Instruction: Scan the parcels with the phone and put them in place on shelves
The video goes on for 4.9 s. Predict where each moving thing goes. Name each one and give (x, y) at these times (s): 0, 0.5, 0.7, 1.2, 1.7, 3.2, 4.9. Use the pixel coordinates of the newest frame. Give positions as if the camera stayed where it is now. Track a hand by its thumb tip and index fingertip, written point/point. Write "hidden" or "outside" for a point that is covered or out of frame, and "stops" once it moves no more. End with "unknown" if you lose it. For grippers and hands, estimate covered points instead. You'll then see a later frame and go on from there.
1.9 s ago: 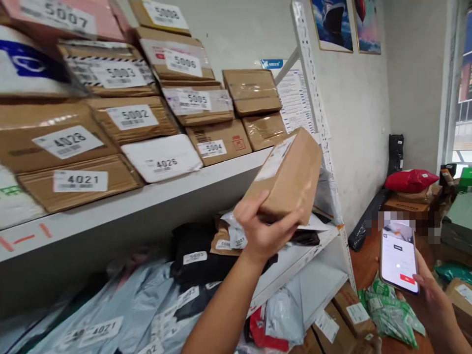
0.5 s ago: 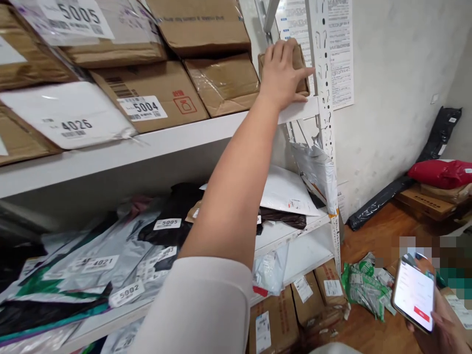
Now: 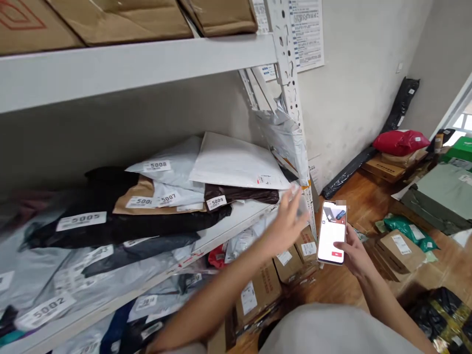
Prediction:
smartphone: (333, 233) (308, 246) (306, 250) (302, 252) (304, 252) (291, 256) (249, 170)
white padded envelope: (237, 163) (237, 163) (237, 163) (237, 163) (237, 163) (242, 160) (223, 165)
left hand: (310, 200)/(304, 180) (295, 243)/(307, 237) (294, 247)/(305, 241) (298, 256)/(296, 240) (297, 280)/(298, 240) (220, 156)/(223, 157) (178, 171)/(179, 173)
right hand: (332, 243)/(335, 224) (306, 245)/(308, 236) (303, 247)/(307, 238) (309, 260)/(305, 238) (312, 264)/(306, 237) (298, 255)/(297, 247) (251, 168)/(250, 168)

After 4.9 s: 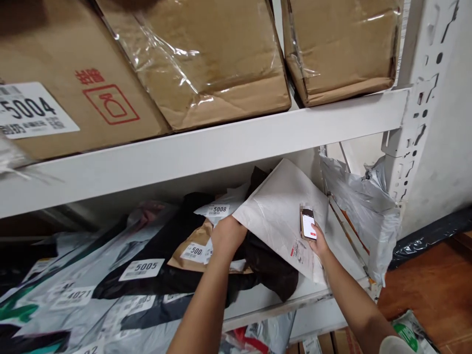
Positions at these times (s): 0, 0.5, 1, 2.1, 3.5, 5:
smartphone: (308, 223) (329, 218) hidden (335, 293) (340, 274) (321, 212)
dark brown plastic mailer: (269, 264) (264, 268) (248, 263) stops
pale grey mailer labeled 5008: (225, 206) (237, 207) (222, 226) stops
left hand: (245, 220)/(245, 219) (244, 233)/(243, 238) (295, 249)/(295, 232) (288, 264)/(286, 234) (288, 245)/(286, 235) (273, 260)/(267, 243)
right hand: (311, 224)/(310, 220) (322, 221)/(336, 216) unknown

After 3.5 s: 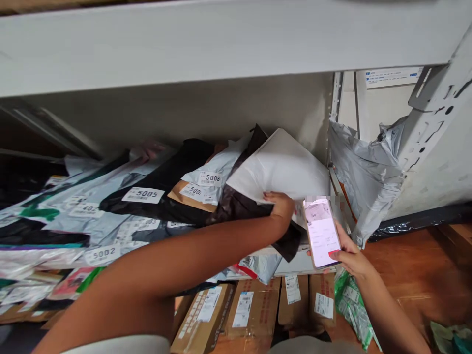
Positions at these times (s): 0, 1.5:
smartphone: (322, 232) (317, 179)
left hand: (279, 202)/(278, 194) (262, 211)/(259, 196)
right hand: (328, 256)/(323, 216) (318, 179)/(319, 178)

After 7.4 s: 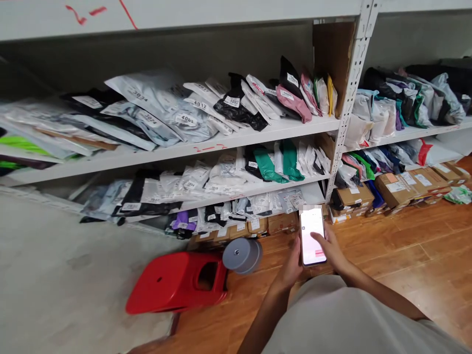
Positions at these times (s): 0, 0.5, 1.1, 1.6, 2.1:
left hand: (299, 235)/(310, 228) (293, 239)/(309, 231) (295, 241)/(308, 230) (298, 242)/(306, 228) (302, 261)/(306, 226)
right hand: (311, 234)/(311, 226) (314, 242)/(308, 232) (310, 246)/(308, 232) (312, 249)/(309, 231) (318, 247)/(309, 230)

